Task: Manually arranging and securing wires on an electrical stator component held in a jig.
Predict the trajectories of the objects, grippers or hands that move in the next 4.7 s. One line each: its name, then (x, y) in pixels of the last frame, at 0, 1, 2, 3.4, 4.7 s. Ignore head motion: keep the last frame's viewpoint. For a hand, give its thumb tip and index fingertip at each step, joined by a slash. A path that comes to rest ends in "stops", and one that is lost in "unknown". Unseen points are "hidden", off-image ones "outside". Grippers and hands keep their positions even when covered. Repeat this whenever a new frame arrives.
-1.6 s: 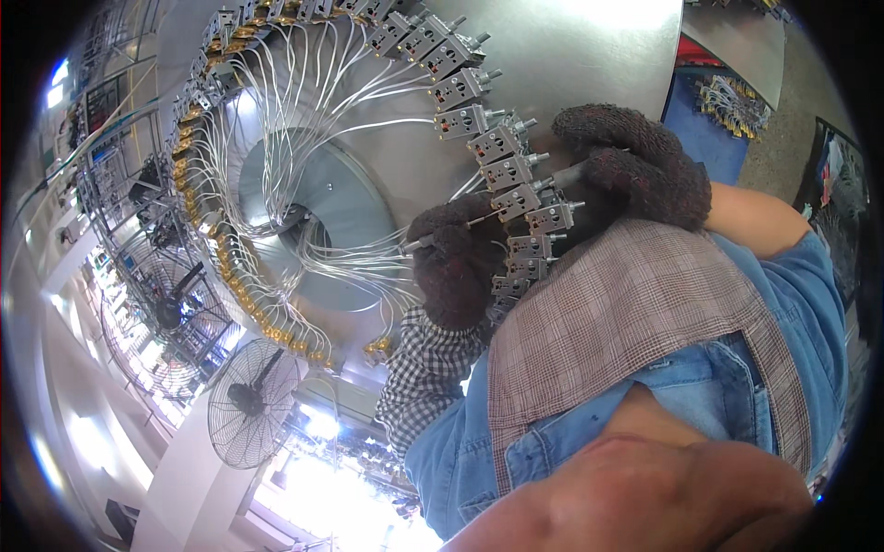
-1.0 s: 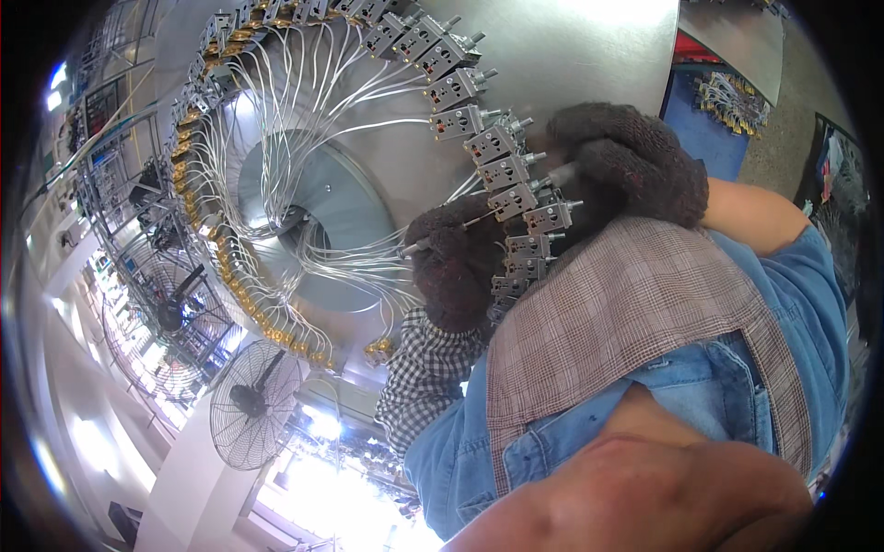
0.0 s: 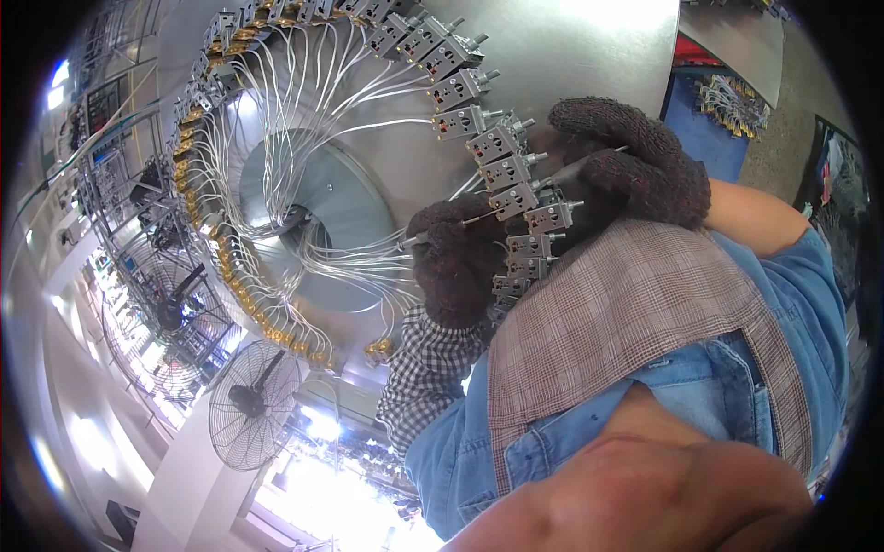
thin metal screwdriver: (439, 232) (437, 207) (298, 70) (315, 247) outside
gray-handled screwdriver: (569, 171) (523, 165) outside outside outside
ring-shaped bundle of wired metal components: (297, 221) (297, 226) (256, 140) (299, 214) (299, 214)
left hand: (442, 229)/(463, 205) (434, 200)/(464, 187) (331, 58)/(315, 47) (353, 220)/(342, 210) outside
right hand: (599, 163)/(562, 118) (558, 160)/(511, 124) outside unknown

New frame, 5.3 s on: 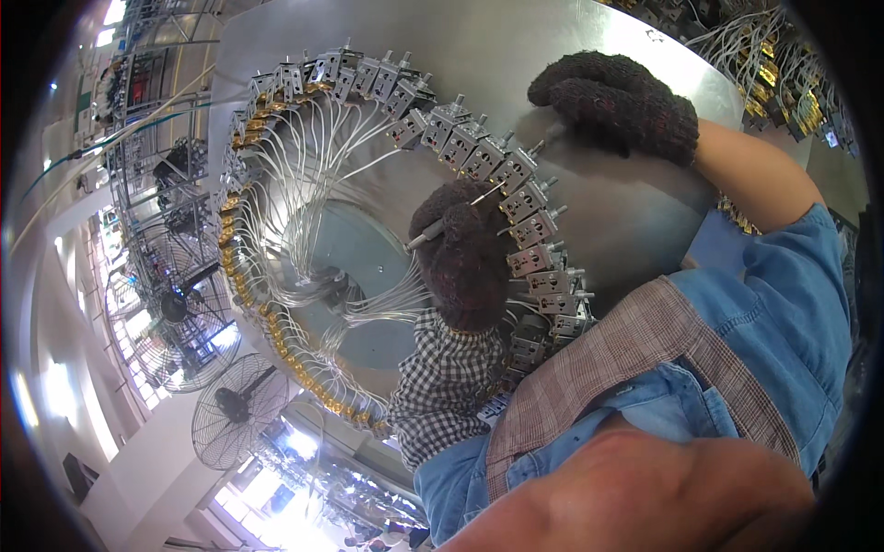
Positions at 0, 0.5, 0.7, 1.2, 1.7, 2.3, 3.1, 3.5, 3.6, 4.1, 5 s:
thin metal screwdriver: (443, 224) (444, 234) (447, 234) (441, 241) (444, 246) (445, 248) (440, 254) (439, 253) (438, 255) (440, 274) (440, 275)
gray-handled screwdriver: (554, 132) (553, 141) (554, 141) (547, 151) (549, 158) (551, 158) (546, 166) (546, 169) (542, 170) (569, 192) (549, 206)
left hand: (459, 215)/(467, 191) (459, 222)/(465, 197) (458, 223)/(466, 204) (462, 240)/(462, 212) (464, 240)/(463, 214) (460, 250)/(462, 220) (457, 258)/(457, 230) (459, 254)/(457, 228) (459, 255)/(458, 230) (455, 271)/(461, 252) (446, 275)/(459, 255)
right hand: (574, 130)/(542, 93) (561, 101)/(544, 114) (558, 103)/(538, 113) (561, 110)/(533, 113) (565, 130)/(535, 115) (567, 136)/(537, 124) (570, 154)/(540, 141) (563, 152)/(534, 133) (559, 147)/(529, 128) (594, 177)/(569, 159) (571, 186)/(539, 155)

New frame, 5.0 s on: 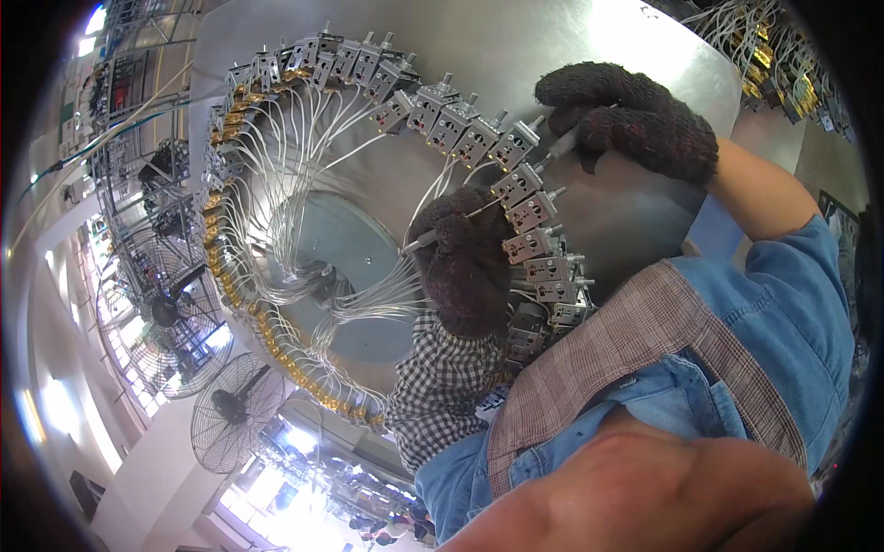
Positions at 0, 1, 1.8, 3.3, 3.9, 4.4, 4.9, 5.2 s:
right hand: (587, 120)/(548, 92) (586, 116)/(550, 105) (568, 100)/(546, 111) (578, 121)/(547, 110) (569, 101)/(544, 102) (573, 103)/(540, 91) (566, 99)/(544, 104) (568, 102)/(537, 91)

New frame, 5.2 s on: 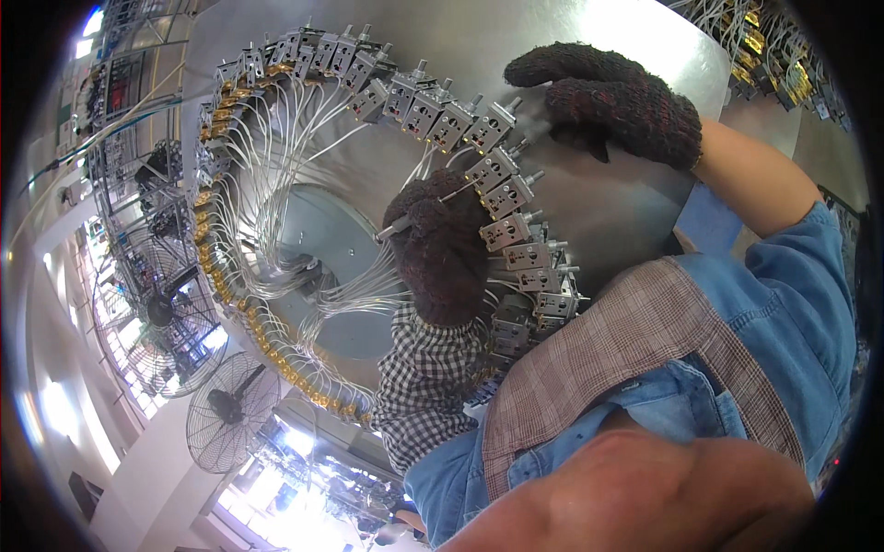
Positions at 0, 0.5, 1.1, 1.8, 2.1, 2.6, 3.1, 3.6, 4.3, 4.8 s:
thin metal screwdriver: (414, 218) (420, 242) (426, 231) (426, 232) (427, 234) (426, 228) (426, 228) (428, 230) (418, 241) (426, 259)
gray-handled screwdriver: (539, 130) (572, 153) (562, 156) (558, 157) (558, 159) (564, 155) (561, 157) (560, 156) (578, 150) (563, 200)
left hand: (426, 212)/(442, 187) (432, 245)/(433, 217) (441, 234)/(453, 212) (444, 226)/(452, 206) (451, 226)/(462, 208) (444, 222)/(448, 202) (447, 223)/(449, 203) (447, 223)/(458, 204) (427, 247)/(434, 218) (438, 260)/(441, 228)
right hand: (552, 88)/(521, 80) (596, 128)/(566, 97) (590, 135)/(553, 103) (585, 124)/(559, 112) (575, 107)/(551, 113) (590, 120)/(555, 99) (584, 124)/(554, 106) (583, 119)/(557, 119) (605, 131)/(573, 101) (589, 206)/(571, 162)

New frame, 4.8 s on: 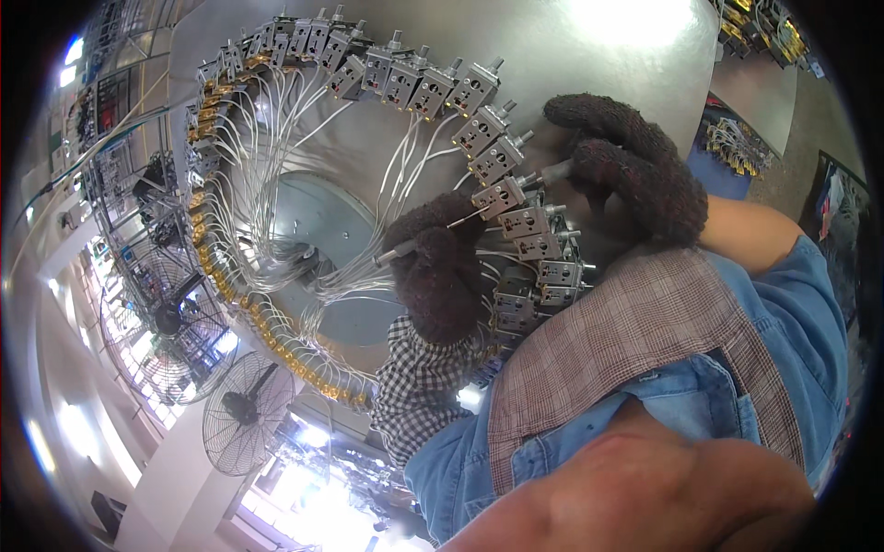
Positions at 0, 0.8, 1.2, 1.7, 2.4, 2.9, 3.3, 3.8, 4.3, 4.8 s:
gray-handled screwdriver: (557, 171) (550, 169) (548, 167) (549, 171) (539, 174) (534, 178) (531, 174) (532, 178) stops
left hand: (431, 241)/(432, 209) (432, 239)/(435, 214) (425, 240)/(430, 209) (422, 238)/(430, 210) (418, 244)/(422, 219) (419, 235)/(425, 211) (418, 239)/(424, 215) (419, 240)/(420, 214) (406, 245)/(411, 216) (385, 255)/(417, 223)
right hand: (584, 175)/(561, 132) (582, 153)/(549, 124) (577, 144)/(548, 128) (584, 159)/(544, 118) (571, 162)/(534, 122) (573, 189)/(543, 146) (563, 184)/(534, 147) (564, 178)/(534, 153) (561, 169)/(532, 151) (561, 188)/(525, 151)

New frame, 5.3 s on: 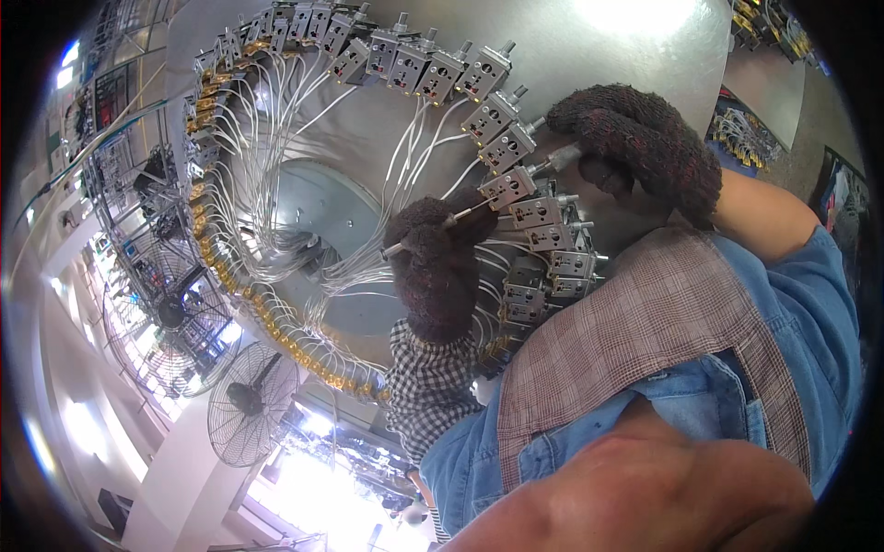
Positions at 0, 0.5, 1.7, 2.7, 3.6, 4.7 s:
gray-handled screwdriver: (564, 156) (561, 163) (558, 163) (553, 163) stops
right hand: (598, 158)/(566, 129) (586, 167)/(564, 137) (586, 173)/(561, 128) (582, 162)/(553, 123) stops

